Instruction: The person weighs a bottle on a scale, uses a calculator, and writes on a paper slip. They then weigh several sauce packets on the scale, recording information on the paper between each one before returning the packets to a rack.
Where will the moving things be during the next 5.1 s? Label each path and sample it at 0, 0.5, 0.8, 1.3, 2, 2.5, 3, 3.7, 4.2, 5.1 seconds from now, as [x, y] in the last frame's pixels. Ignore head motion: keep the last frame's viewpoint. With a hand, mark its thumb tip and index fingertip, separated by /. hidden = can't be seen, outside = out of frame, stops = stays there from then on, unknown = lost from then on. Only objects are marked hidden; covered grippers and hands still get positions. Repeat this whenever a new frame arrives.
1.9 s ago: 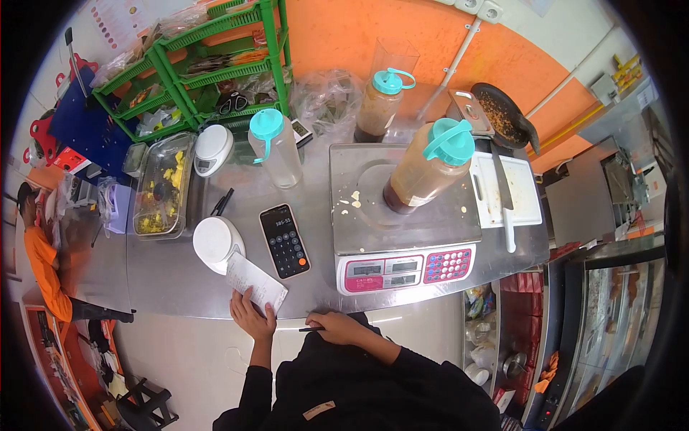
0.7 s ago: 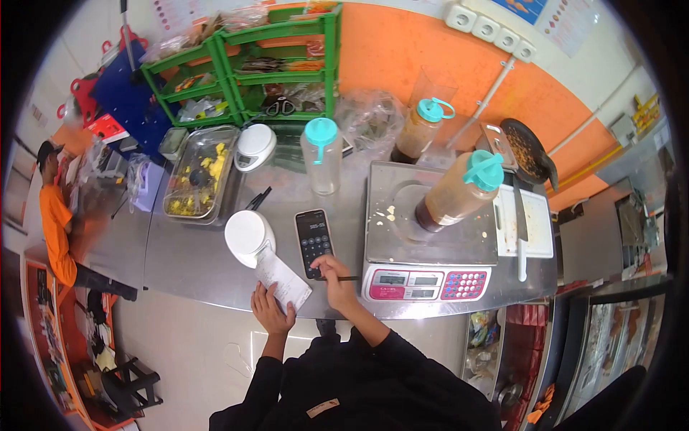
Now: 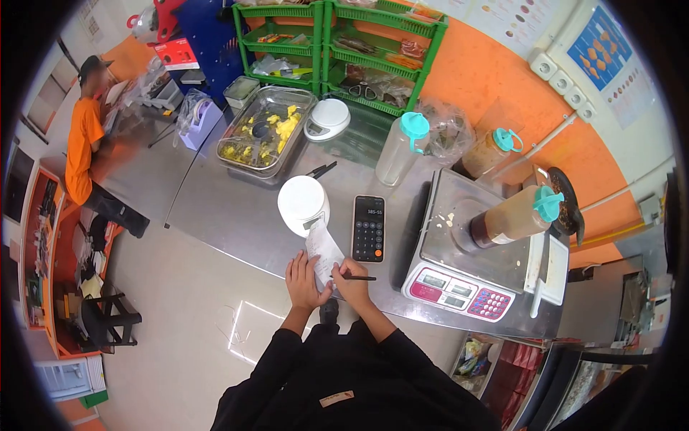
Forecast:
black pen: [356, 278] [348, 278] [347, 277] [348, 278] [347, 276] [347, 275] [347, 275] [346, 274] [352, 274] [553, 228]
right hand: [334, 266]/[343, 275] [330, 265]/[339, 273] [329, 265]/[339, 273] [327, 265]/[338, 275] [329, 265]/[337, 272] [329, 265]/[337, 273] [329, 265]/[337, 273] [329, 265]/[337, 273] [336, 265]/[340, 273] [506, 213]/[563, 230]

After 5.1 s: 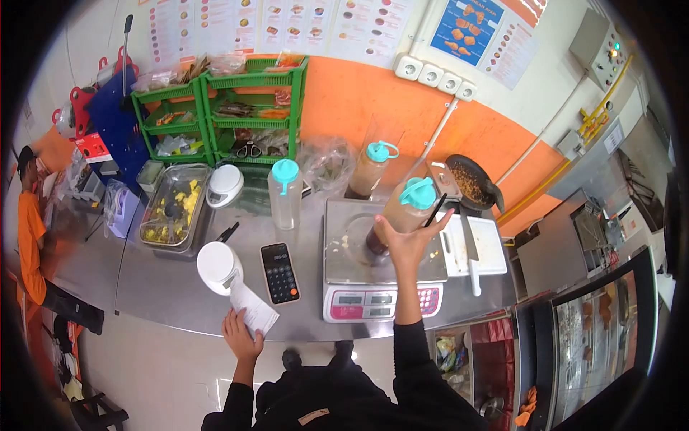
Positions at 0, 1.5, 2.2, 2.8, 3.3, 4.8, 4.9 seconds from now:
black pen: [435, 211] [445, 173] [296, 294] [211, 246] [212, 245] hidden hidden
white paper slip: [253, 308] [247, 306] [235, 309] [206, 306] [217, 300] hidden [210, 297]
dark sauce bottle with teal cap and white label: [403, 215] [403, 162] stops
left hand: [258, 331]/[243, 310] [263, 328]/[244, 310] [233, 326]/[222, 309] [217, 327]/[190, 307] [225, 316]/[197, 294] [160, 285]/[148, 285] [162, 287]/[150, 286]
right hand: [380, 217]/[449, 209] [426, 175]/[440, 167] [283, 309]/[285, 294] [207, 281]/[221, 239] [204, 277]/[226, 239] [107, 219]/[100, 165] [150, 117]/[166, 85]

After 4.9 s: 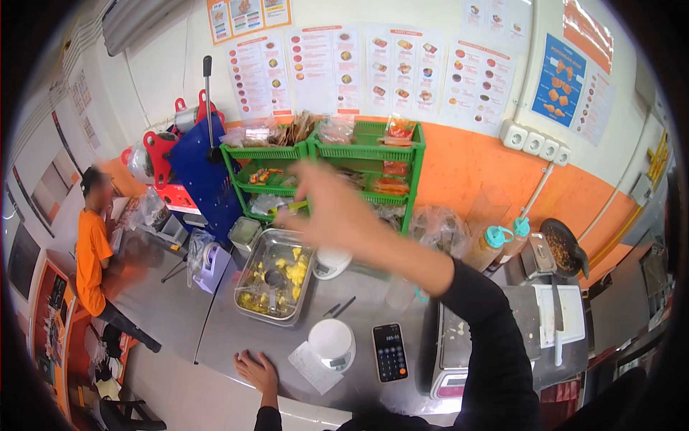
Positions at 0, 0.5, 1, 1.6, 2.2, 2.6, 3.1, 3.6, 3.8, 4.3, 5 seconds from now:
black pen: hidden [329, 123] [332, 108] [508, 225] [522, 312] [480, 224] [329, 126] [341, 112] [342, 114] [341, 102] [506, 147]
clear packet of orange sauce: [336, 129] [331, 131] [337, 128] [482, 251] [505, 322] stops
clear packet of brown sauce: hidden hidden hidden [340, 131] [340, 131] [340, 131] [331, 132] [339, 133] [339, 133] [338, 129] [471, 177]
right hand: [282, 218]/[295, 174] [331, 138]/[341, 131] [337, 119]/[342, 116] [505, 243]/[510, 230] [519, 326]/[527, 320] [447, 262]/[475, 231] [328, 139]/[334, 133] [337, 126]/[347, 127] [336, 127]/[345, 128] [341, 115]/[345, 117] [492, 160]/[498, 158]

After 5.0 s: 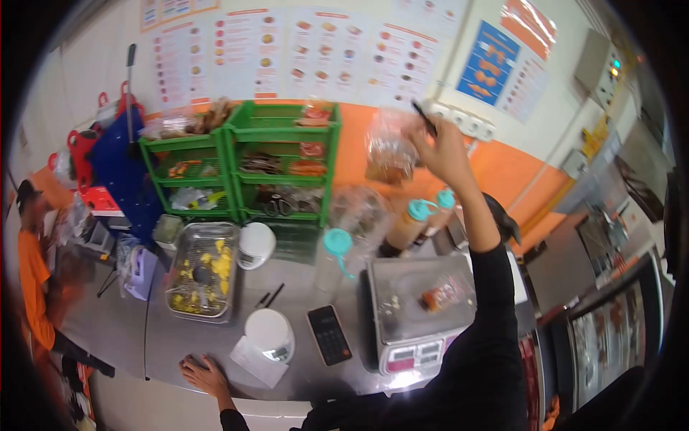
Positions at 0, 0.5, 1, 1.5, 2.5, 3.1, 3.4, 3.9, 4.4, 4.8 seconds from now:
black pen: [425, 120] [482, 256] [419, 281] [432, 289] [315, 364] [288, 377] stops
clear packet of brown sauce: [390, 151] [454, 261] [401, 289] stops
left hand: [201, 356]/[187, 358] [202, 356]/[186, 357] [212, 366]/[197, 363] [251, 385]/[236, 379] [279, 386]/[256, 374] stops
right hand: [411, 133]/[417, 130] [473, 257]/[477, 256] [419, 284]/[421, 280] [428, 288]/[435, 278] [297, 366]/[297, 369] [265, 374]/[276, 379] stops

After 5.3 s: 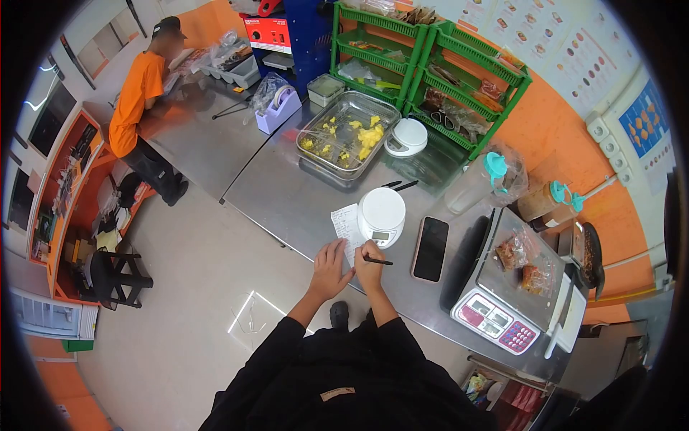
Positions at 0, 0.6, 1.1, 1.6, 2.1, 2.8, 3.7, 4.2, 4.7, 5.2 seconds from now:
black pen: [377, 261] [397, 266] [415, 290] [409, 289] [408, 288] [404, 288] [411, 285] stops
white paper slip: [347, 226] [359, 246] [378, 267] [372, 265] stops
left hand: [353, 271]/[343, 241] [359, 270]/[361, 252] [381, 288]/[385, 281] [379, 288]/[380, 282] [379, 290]/[381, 282] [377, 289]/[380, 283] [379, 289]/[383, 283] stops
right hand: [361, 247]/[367, 257] [385, 251]/[374, 263] [392, 276]/[399, 288] [390, 277]/[400, 285] [390, 280]/[401, 285] [391, 279]/[399, 283] [399, 275]/[408, 282] stops

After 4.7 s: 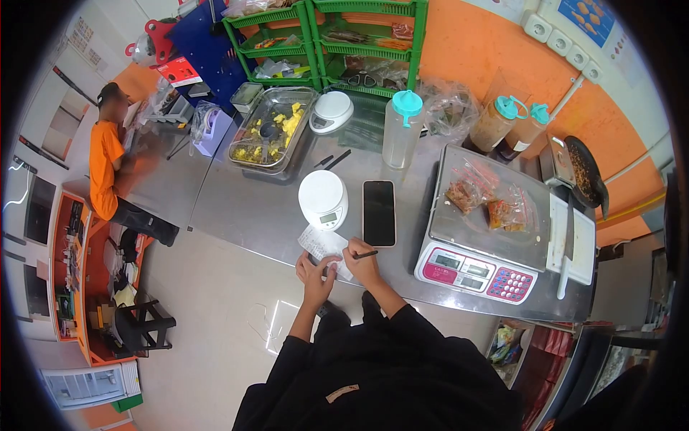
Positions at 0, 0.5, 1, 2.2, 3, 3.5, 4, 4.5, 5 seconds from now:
black pen: [364, 254] [364, 255] hidden outside outside [487, 168] [469, 173] [506, 97] outside
clear packet of orange sauce: [508, 214] [508, 214] [508, 214] [408, 10] outside stops
clear packet of brown sauce: [469, 190] [469, 190] [469, 190] [469, 190] [469, 190] [471, 190] [465, 196] [488, 116] outside
left hand: [333, 268]/[337, 259] [333, 268]/[337, 260] [317, 260]/[304, 242] [231, 224]/[224, 214] [228, 216]/[224, 211] [231, 215]/[225, 211] [231, 215]/[226, 212] [231, 215]/[225, 212] [231, 209]/[223, 207]
right hand: [347, 248]/[355, 252] [348, 247]/[357, 250] [489, 234]/[479, 231] outside outside [476, 190]/[491, 168] [471, 187]/[477, 176] [501, 104]/[508, 97] outside

